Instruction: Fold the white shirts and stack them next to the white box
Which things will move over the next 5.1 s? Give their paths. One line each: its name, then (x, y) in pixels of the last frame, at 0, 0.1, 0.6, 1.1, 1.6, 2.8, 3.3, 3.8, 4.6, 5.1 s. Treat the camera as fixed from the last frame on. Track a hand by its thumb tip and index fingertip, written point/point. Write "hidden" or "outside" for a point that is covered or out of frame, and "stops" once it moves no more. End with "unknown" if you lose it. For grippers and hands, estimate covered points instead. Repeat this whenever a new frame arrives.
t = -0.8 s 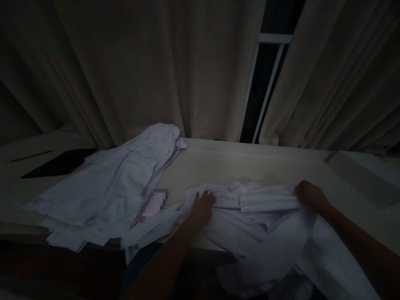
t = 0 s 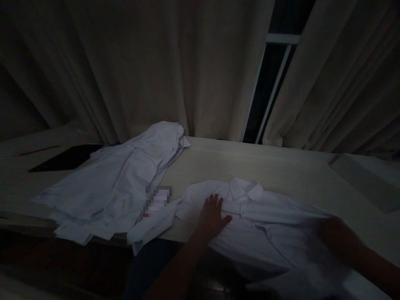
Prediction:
white collared button-up shirt: (259, 233) (259, 234) (257, 233) (252, 230) (249, 233) (249, 235) (249, 230) (248, 233) (247, 236) (246, 239)
left hand: (230, 217)/(223, 199) (230, 219)/(223, 200) (230, 221)/(223, 198) (247, 230)/(239, 210) (237, 239)/(228, 218) (227, 208)/(220, 190) (229, 231)/(226, 225) (228, 265)/(227, 257) unknown

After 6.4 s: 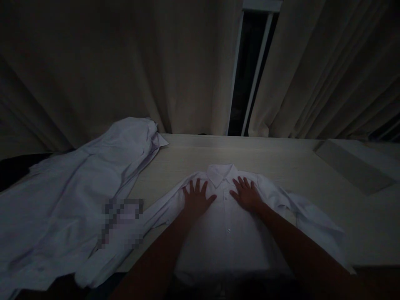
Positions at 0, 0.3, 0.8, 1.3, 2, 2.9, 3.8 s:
white collared button-up shirt: (227, 229) (227, 227) (226, 226) (226, 227) (226, 226) (225, 228) (225, 216)
left hand: (215, 196)/(206, 182) (215, 192)/(211, 183) (218, 190)/(220, 184) (220, 192)/(222, 184) (220, 194)/(222, 185) (187, 179)/(181, 173) (190, 163)/(188, 163)
right hand: (232, 193)/(235, 181) (229, 191)/(228, 185) (229, 189)/(226, 186) (226, 185)/(223, 178) (223, 176)/(223, 174) (246, 179)/(245, 175) (264, 163)/(264, 163)

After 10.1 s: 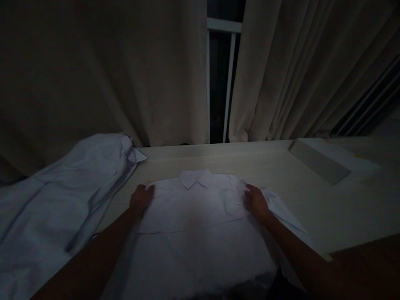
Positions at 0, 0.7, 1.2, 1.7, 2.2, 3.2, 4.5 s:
white collared button-up shirt: (203, 243) (214, 238) (208, 240) (197, 236) (203, 239) (200, 241) (215, 239)
left hand: (156, 188)/(149, 188) (162, 186)/(159, 190) (156, 229)/(157, 219) (143, 230)/(149, 228) (149, 219)/(147, 220) (160, 224)/(160, 213) (156, 226)/(154, 215)
right hand: (244, 195)/(245, 188) (245, 192)/(246, 185) (163, 192)/(168, 186) unknown

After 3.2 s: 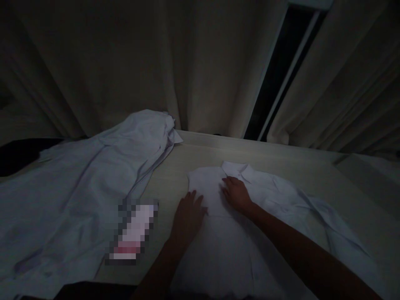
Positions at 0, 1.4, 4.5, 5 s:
white collared button-up shirt: (242, 237) (254, 239) (257, 237) (254, 234)
left hand: (203, 208)/(202, 197) (196, 208)/(193, 196) (211, 178)/(204, 180) (206, 193)/(197, 195)
right hand: (225, 187)/(225, 179) (313, 209)/(306, 204) (312, 219)/(304, 216) (306, 208)/(301, 205)

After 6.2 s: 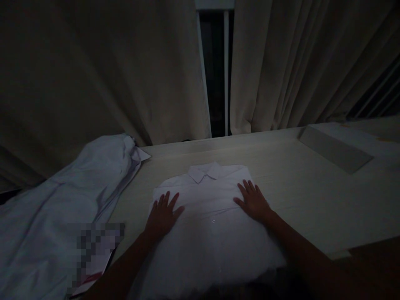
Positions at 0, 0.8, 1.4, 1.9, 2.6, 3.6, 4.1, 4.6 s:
white collared button-up shirt: (212, 227) (211, 225) (209, 218) (208, 216) (196, 225) (209, 218) (216, 211) (214, 214)
left hand: (182, 211)/(177, 195) (181, 206)/(176, 191) (182, 195)/(177, 183) (173, 203)/(168, 192) (163, 251)/(150, 233) (211, 239)/(203, 217) (199, 198)/(192, 185) (187, 196)/(179, 185)

